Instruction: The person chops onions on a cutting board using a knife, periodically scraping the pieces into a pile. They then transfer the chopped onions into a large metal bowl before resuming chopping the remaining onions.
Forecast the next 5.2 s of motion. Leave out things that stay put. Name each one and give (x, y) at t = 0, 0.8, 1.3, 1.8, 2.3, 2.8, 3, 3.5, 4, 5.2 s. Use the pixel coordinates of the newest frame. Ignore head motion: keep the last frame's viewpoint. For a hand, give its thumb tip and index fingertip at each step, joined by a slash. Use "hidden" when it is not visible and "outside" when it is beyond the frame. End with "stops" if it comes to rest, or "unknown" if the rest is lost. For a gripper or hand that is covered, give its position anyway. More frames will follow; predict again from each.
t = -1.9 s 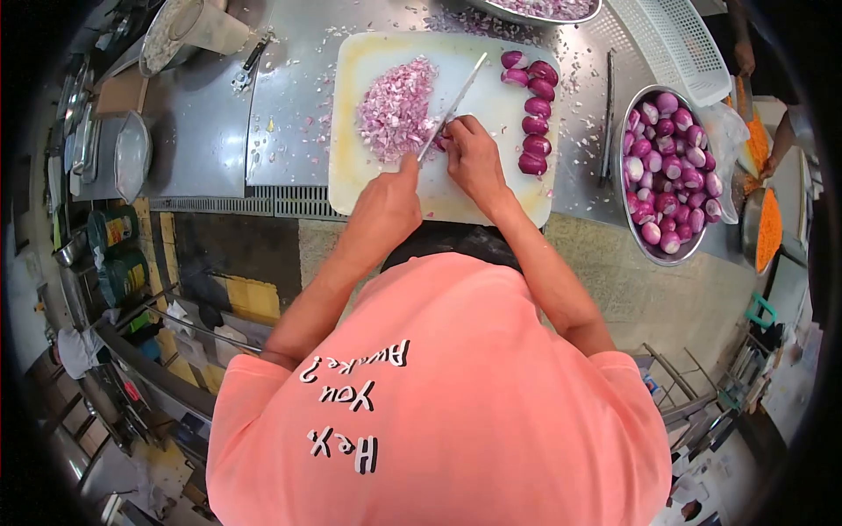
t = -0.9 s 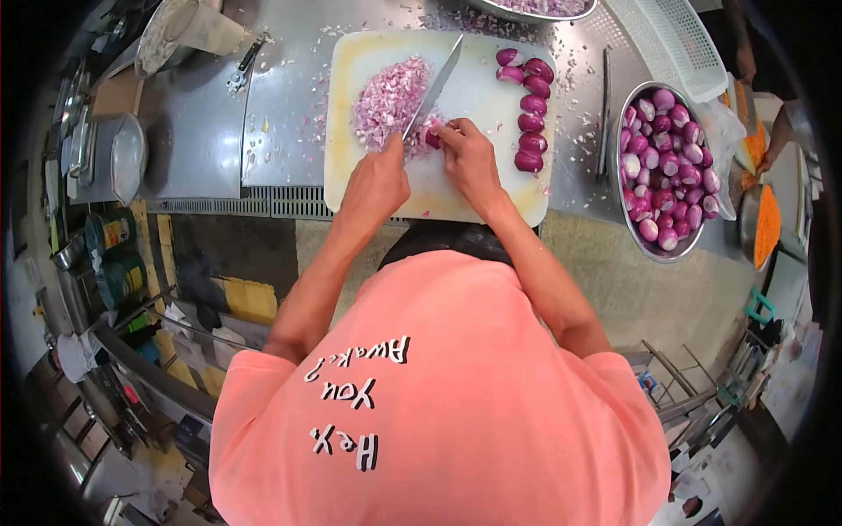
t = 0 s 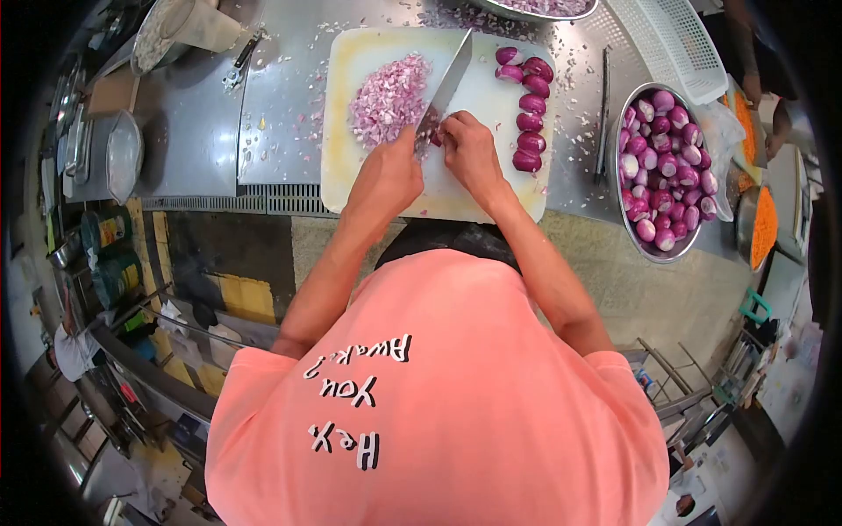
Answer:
large kitchen knife: (445, 89) (435, 87) (445, 93) (452, 92) (457, 95) (459, 96) (461, 96) (463, 157) (437, 173) (447, 102)
peeled red onion half: (437, 134) (434, 130) (437, 134) (441, 135) (449, 137) (452, 138) (454, 140) hidden hidden hidden
peeled red onion half: (509, 74) (509, 74) (509, 74) (509, 74) (509, 74) (509, 74) (509, 74) (509, 74) (505, 73) (447, 127)
left hand: (415, 153)/(412, 137) (405, 154)/(401, 128) (413, 161)/(410, 147) (423, 157)/(416, 147) (431, 157)/(426, 149) (436, 155)/(431, 142) (440, 153)/(434, 144) (418, 204)/(416, 189) (392, 222)/(392, 207) (403, 168)/(403, 155)
right hand: (450, 133)/(444, 128) (451, 136)/(444, 129) (448, 139)/(443, 133) (453, 140)/(448, 133) (460, 142)/(456, 134) (463, 141)/(459, 136) (466, 142)/(462, 137) (537, 108)/(535, 100) (515, 72)/(507, 59) (456, 127)/(450, 120)

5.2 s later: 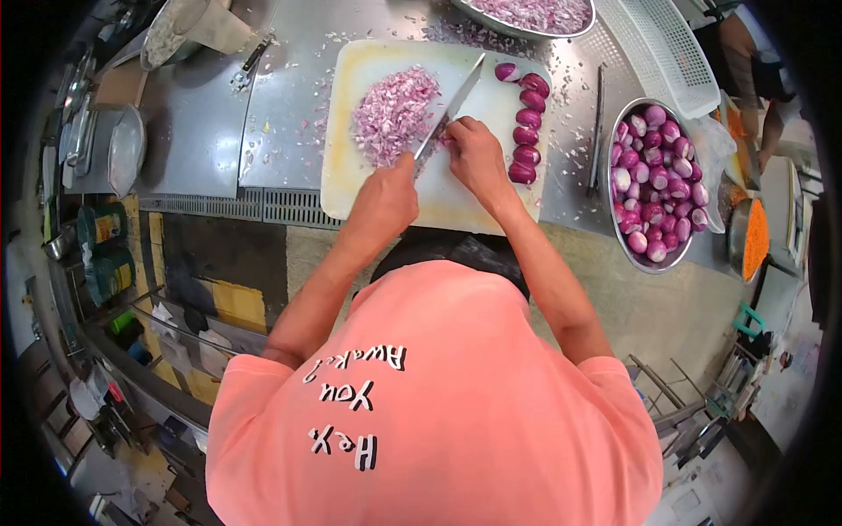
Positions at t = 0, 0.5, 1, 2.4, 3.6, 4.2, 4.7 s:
large kitchen knife: (447, 113) (452, 117) (454, 116) (454, 120) (454, 111) (460, 112) (405, 120)
left hand: (403, 175)/(403, 163) (406, 180)/(407, 171) (404, 171)/(405, 154) (410, 183)/(410, 168) (418, 174)/(416, 157) (429, 165)/(426, 154) (380, 178)/(374, 168)
right hand: (455, 138)/(450, 132) (458, 141)/(454, 135) (460, 140)/(456, 133) (458, 142)/(456, 138) (454, 145)/(450, 138) (471, 149)/(468, 145) (522, 69)/(513, 60)

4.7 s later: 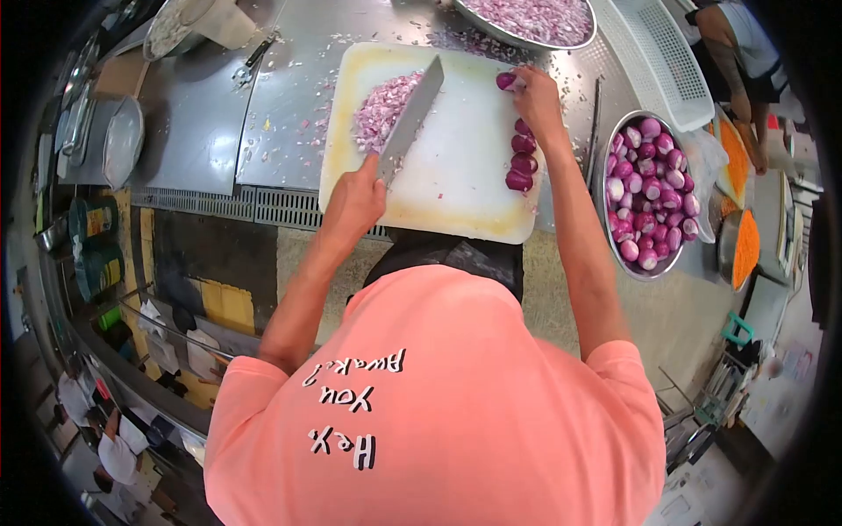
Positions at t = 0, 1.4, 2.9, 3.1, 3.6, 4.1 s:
large kitchen knife: (408, 124) (431, 136) (444, 133) (447, 137) (453, 137) (456, 134)
peeled red onion half: (507, 82) (440, 147) (443, 151) (443, 152) stops
left hand: (381, 180)/(375, 170) (411, 190)/(403, 189) (402, 189)/(398, 175) (408, 194)/(403, 184) (418, 188)/(412, 179) (427, 183)/(419, 183)
right hand: (523, 79)/(515, 69) (452, 150)/(444, 143) (456, 152)/(452, 146) stops

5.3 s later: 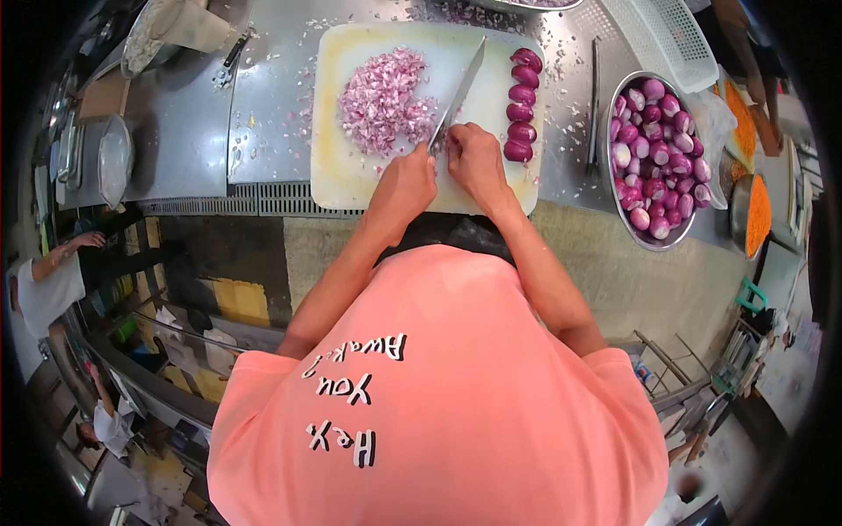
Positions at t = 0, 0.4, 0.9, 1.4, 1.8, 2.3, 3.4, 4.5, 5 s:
large kitchen knife: (455, 100) (459, 94) (405, 106) (401, 98) (414, 99) (423, 95) (422, 92) (432, 92) (433, 92)
peeled red onion half: (518, 151) (509, 152) (497, 153) (421, 127) (420, 128) (427, 127) stops
left hand: (431, 158)/(423, 158) (437, 144)/(431, 147) (383, 165)/(374, 171) (379, 156)/(371, 160) (396, 153)/(389, 151) (405, 152)/(396, 152) (401, 150)/(394, 153) (406, 153)/(397, 151) (411, 148)/(403, 152)
right hand: (457, 139)/(453, 135) (482, 140)/(480, 134) (510, 154)/(513, 141) (433, 121)/(427, 114) (434, 122)/(428, 115) (437, 120)/(432, 115) (445, 128)/(443, 122) stops

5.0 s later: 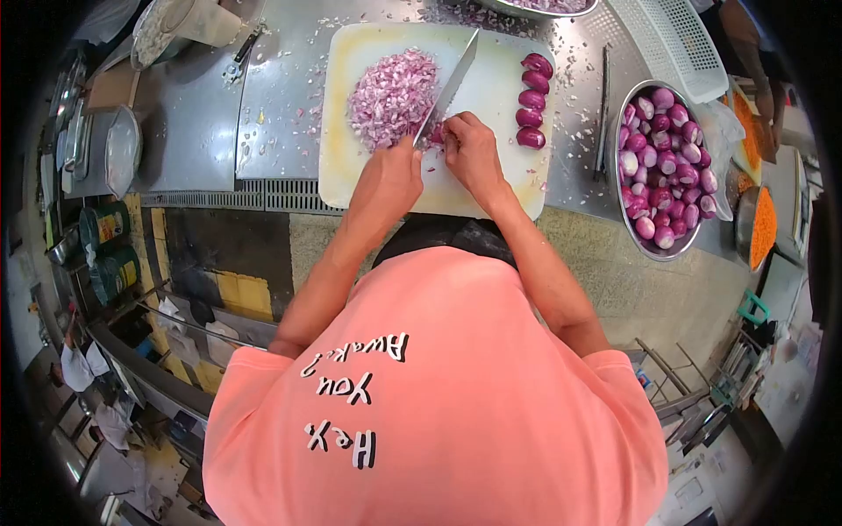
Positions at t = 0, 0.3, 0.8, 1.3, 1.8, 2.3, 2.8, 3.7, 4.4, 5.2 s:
large kitchen knife: (443, 95) (447, 95) (449, 91) (447, 96) (459, 98) (462, 103) (437, 132) (428, 97) (432, 96) (440, 91)
peeled red onion half: (439, 133) (443, 133) (444, 133) (443, 142) (448, 141) (454, 143) hidden hidden hidden hidden
peeled red onion half: (530, 137) (530, 137) (530, 137) (530, 137) (530, 137) (530, 137) (530, 137) (431, 130) (435, 128) (439, 129)
left hand: (420, 150)/(412, 154) (423, 148)/(413, 154) (426, 141)/(418, 143) (423, 153)/(414, 158) (435, 154)/(426, 161) (438, 153)/(428, 157) (403, 179)/(396, 176) (407, 148)/(400, 145) (411, 153)/(403, 158) (416, 148)/(407, 153)
right hand: (452, 131)/(448, 126) (455, 135)/(449, 127) (457, 134)/(451, 128) (455, 138)/(450, 131) (460, 139)/(456, 134) (464, 142)/(460, 137) (560, 128)/(561, 119) (447, 130)/(439, 119) (450, 131)/(441, 119) (451, 130)/(448, 122)

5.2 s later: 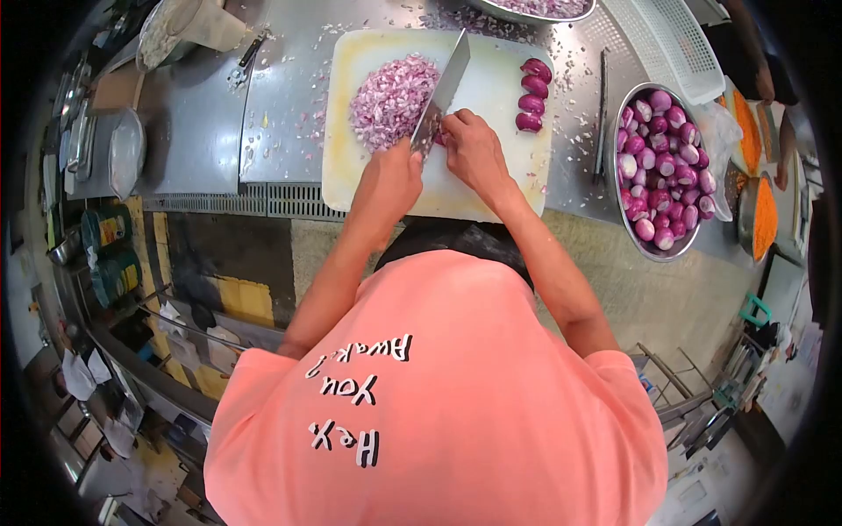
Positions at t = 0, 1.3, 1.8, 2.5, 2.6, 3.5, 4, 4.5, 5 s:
large kitchen knife: (441, 96) (459, 114) (460, 110) (446, 103) (446, 99) (452, 97) (453, 100) (463, 101) (469, 101)
peeled red onion half: (441, 133) (447, 138) (448, 137) (444, 139) (443, 139) (449, 142) (446, 142) (452, 143) (458, 144)
left hand: (417, 151)/(409, 157) (419, 169)/(412, 168) (424, 162)/(416, 159) (417, 156)/(409, 156) (415, 151)/(408, 152) (424, 152)/(415, 155) (428, 155)/(421, 157) (441, 152)/(432, 154) (447, 155)/(438, 157)
right hand: (452, 134)/(449, 126) (456, 138)/(455, 133) (456, 138)/(456, 135) (457, 140)/(452, 132) (453, 139)/(447, 133) (462, 140)/(457, 134) (459, 144)/(454, 141) (463, 145)/(458, 142) (468, 148)/(463, 144)

